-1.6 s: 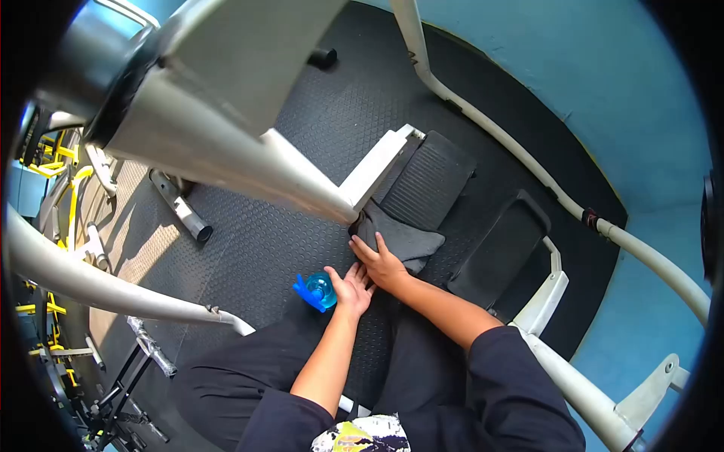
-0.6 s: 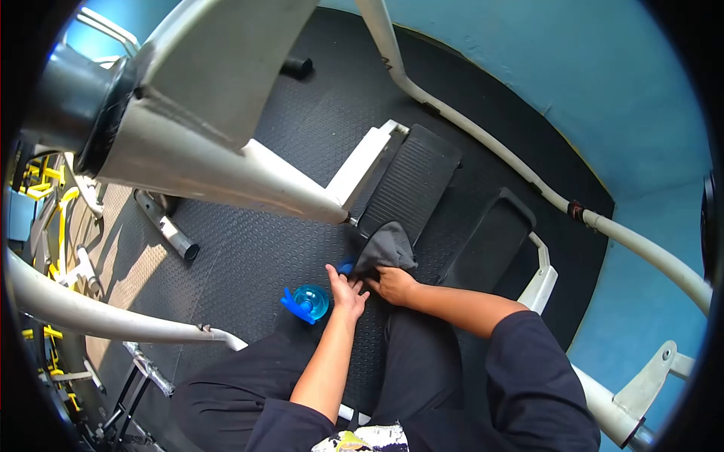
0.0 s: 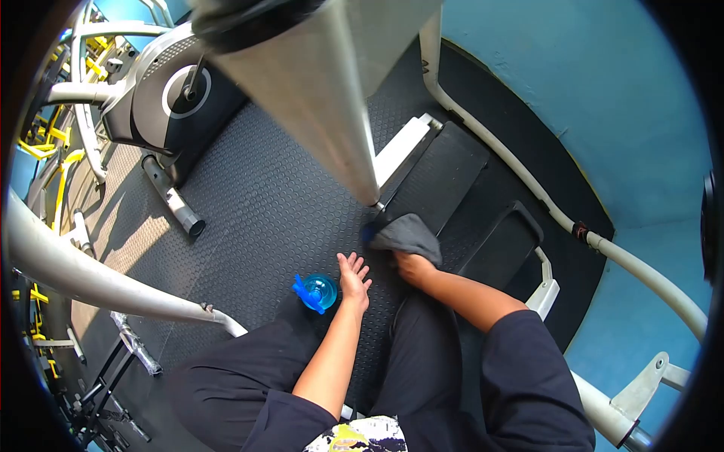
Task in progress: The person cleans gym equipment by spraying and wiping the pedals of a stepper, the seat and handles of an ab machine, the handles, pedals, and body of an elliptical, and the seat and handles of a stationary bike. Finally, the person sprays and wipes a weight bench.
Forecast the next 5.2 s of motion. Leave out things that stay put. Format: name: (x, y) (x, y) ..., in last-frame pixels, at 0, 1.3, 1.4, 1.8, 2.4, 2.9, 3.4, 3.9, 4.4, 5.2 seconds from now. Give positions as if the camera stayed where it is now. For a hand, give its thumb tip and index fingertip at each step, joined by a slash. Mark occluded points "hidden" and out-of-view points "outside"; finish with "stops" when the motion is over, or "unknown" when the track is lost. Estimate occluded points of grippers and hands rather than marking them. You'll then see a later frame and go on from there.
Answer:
grey and blue cleaning cloth: (405, 236) (510, 250) (523, 235) (514, 239) (513, 249) (500, 254) (495, 263) (532, 210) (521, 241) (480, 278)
black stepper pedal: (500, 249) (506, 257) (504, 258) (506, 258) (506, 257) (520, 237) (517, 238) (501, 255) (494, 260) (510, 256)
left hand: (336, 253)/(353, 253) (462, 280)/(454, 269) (459, 279)/(454, 269) (458, 280)/(451, 270) (454, 273)/(450, 271) (452, 236)/(454, 245) (462, 246)/(460, 251) (463, 272)/(460, 262) (460, 274)/(460, 262) (433, 289)/(433, 271)
right hand: (409, 272)/(406, 260) (490, 255)/(504, 241) (505, 230)/(521, 220) (490, 231)/(508, 215) (486, 251)/(510, 242) (469, 253)/(487, 238) (481, 273)/(496, 256) (514, 188)/(513, 193) (530, 206)/(526, 213) (456, 303)/(484, 280)

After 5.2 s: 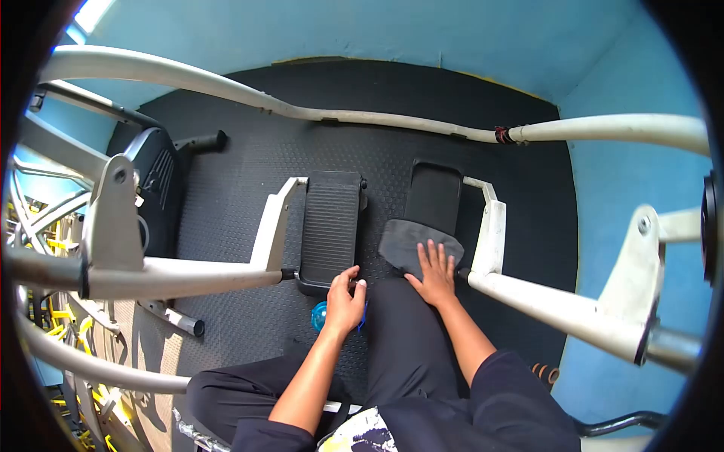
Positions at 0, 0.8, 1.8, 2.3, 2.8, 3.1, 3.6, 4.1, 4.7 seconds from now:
grey and blue cleaning cloth: (416, 244) (410, 256) (393, 281) (381, 361) outside hidden hidden hidden hidden
blue spray bottle: (324, 316) (333, 318) (349, 381) (321, 380) hidden hidden hidden hidden hidden
black stepper pedal: (431, 209) (439, 228) (439, 228) (439, 228) (439, 228) hidden hidden hidden hidden
left hand: (361, 283)/(355, 268) (336, 339)/(335, 317) (362, 374)/(358, 337) (335, 370)/(330, 338) unknown
right hand: (408, 278)/(421, 244) (426, 279)/(428, 258) (402, 284)/(398, 281) (363, 351)/(385, 340) outside unknown

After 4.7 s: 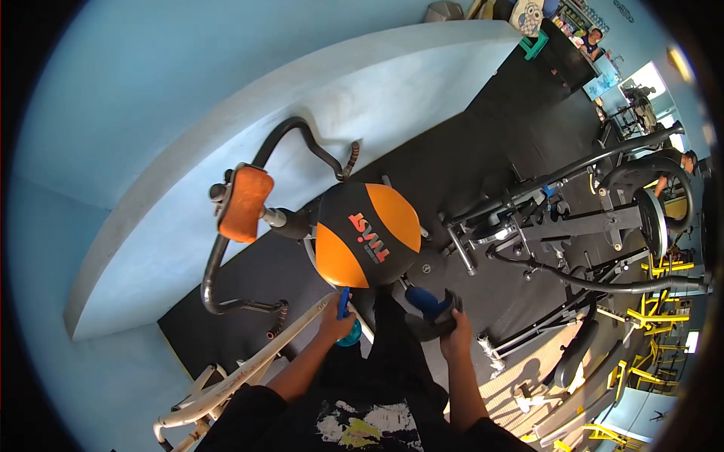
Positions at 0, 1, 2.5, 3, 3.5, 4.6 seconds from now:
grey and blue cleaning cloth: (432, 312) (420, 255) (378, 228) (344, 207) (341, 200) (377, 202)
blue spray bottle: (347, 321) (360, 297) (339, 286) stops
left hand: (352, 314)/(349, 298) (363, 292)/(362, 279) (343, 286)/(345, 269) (339, 285)/(336, 274) (337, 293)/(322, 269) (342, 286)/(341, 276)
right hand: (456, 309)/(450, 301) (438, 259)/(428, 252) (358, 230)/(366, 211) (321, 223)/(323, 202) (317, 215)/(319, 204) (354, 210)/(362, 193)

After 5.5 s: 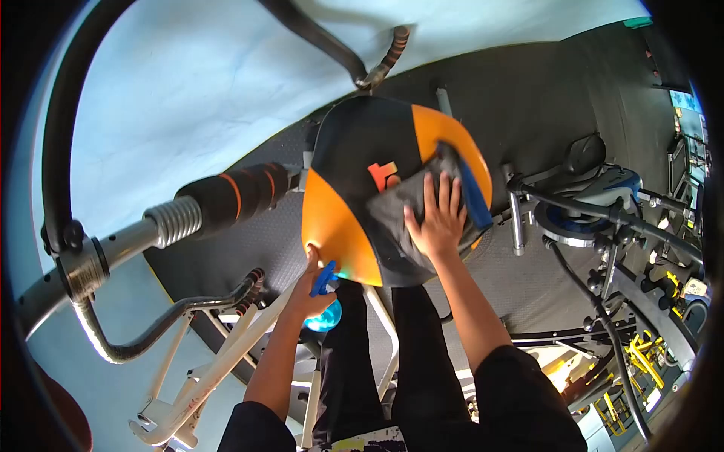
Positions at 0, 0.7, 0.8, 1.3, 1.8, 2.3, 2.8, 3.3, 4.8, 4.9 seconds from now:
grey and blue cleaning cloth: (430, 212) (357, 203) (336, 206) (378, 244) (449, 248) (402, 300) (435, 175) (355, 66) (66, 232) (111, 416)
blue spray bottle: (324, 305) (304, 320) (299, 319) (327, 321) (337, 318) (358, 346) (399, 302) (335, 255) (281, 380) (283, 379)
left hand: (330, 296)/(312, 246) (306, 319)/(305, 284) (298, 314)/(289, 291) (327, 315)/(321, 282) (338, 313)/(336, 281) (367, 349)/(376, 300) (409, 312)/(442, 243) (340, 259)/(341, 204) (293, 378)/(266, 342) (294, 380)/(267, 346)
right hand: (408, 211)/(430, 176) (316, 209)/(333, 178) (298, 240)/(294, 212) (350, 258)/(368, 229) (462, 249)/(473, 246) (388, 335)/(388, 320) (433, 211)/(452, 170) (327, 69)/(329, 51) (84, 289)/(59, 221) (132, 409)/(81, 364)

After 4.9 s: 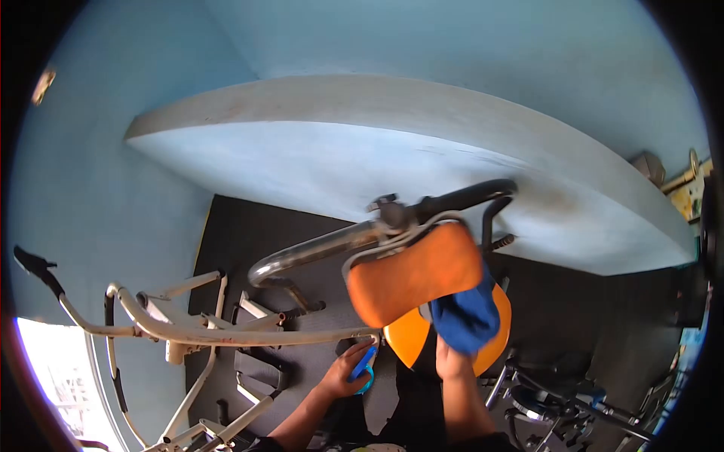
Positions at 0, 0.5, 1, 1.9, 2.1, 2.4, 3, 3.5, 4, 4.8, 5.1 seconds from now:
grey and blue cleaning cloth: (466, 314) (301, 246) (332, 233) (337, 300) (336, 295) (286, 279) (355, 275) (381, 447) outside outside outside
blue spray bottle: (362, 372) (294, 369) (286, 356) (277, 368) (278, 369) (270, 370) (253, 383) (344, 433) outside outside outside
left hand: (367, 376)/(374, 347) (299, 378)/(300, 353) (291, 364)/(291, 338) (282, 374)/(277, 350) (284, 374)/(279, 351) (275, 376)/(271, 353) (257, 386)/(260, 362) (348, 437)/(384, 416) outside outside outside
right hand: (438, 320)/(442, 291) (292, 260)/(286, 241) (335, 250)/(321, 226) (338, 305)/(339, 304) (339, 309)/(340, 307) (279, 281)/(282, 282) (385, 325)/(379, 284) (392, 438)/(383, 419) outside outside outside

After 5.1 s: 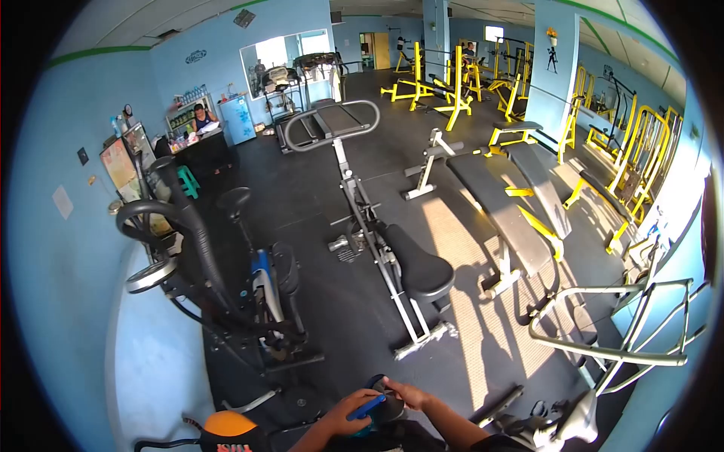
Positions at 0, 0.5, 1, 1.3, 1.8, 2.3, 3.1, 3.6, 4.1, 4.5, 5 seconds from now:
grey and blue cleaning cloth: (386, 401) (403, 311) (327, 228) (285, 218) (228, 204) (155, 236) (170, 220) (204, 285) (193, 237) (164, 235) (126, 228)
blue spray bottle: (365, 415) (373, 333) (319, 241) (284, 227) (258, 190) (262, 224) (261, 259) (275, 269) (268, 260) (251, 252) (240, 242)
left hand: (369, 419)/(382, 399) (379, 338)/(390, 319) (323, 244)/(326, 230) (289, 228)/(283, 218) (263, 191)/(248, 183) (263, 223)/(246, 224) (263, 258)/(246, 257) (278, 269)/(261, 269) (270, 259)/(253, 261) (252, 252)/(236, 257) (241, 241)/(227, 249)
right hand: (383, 384)/(376, 397) (399, 310)/(407, 316) (334, 232)/(331, 235) (290, 219)/(284, 221) (237, 216)/(229, 214) (143, 234)/(139, 234) (166, 228)/(159, 223) (198, 283)/(196, 282) (190, 239)/(190, 239) (185, 236)/(168, 239) (123, 225)/(114, 228)

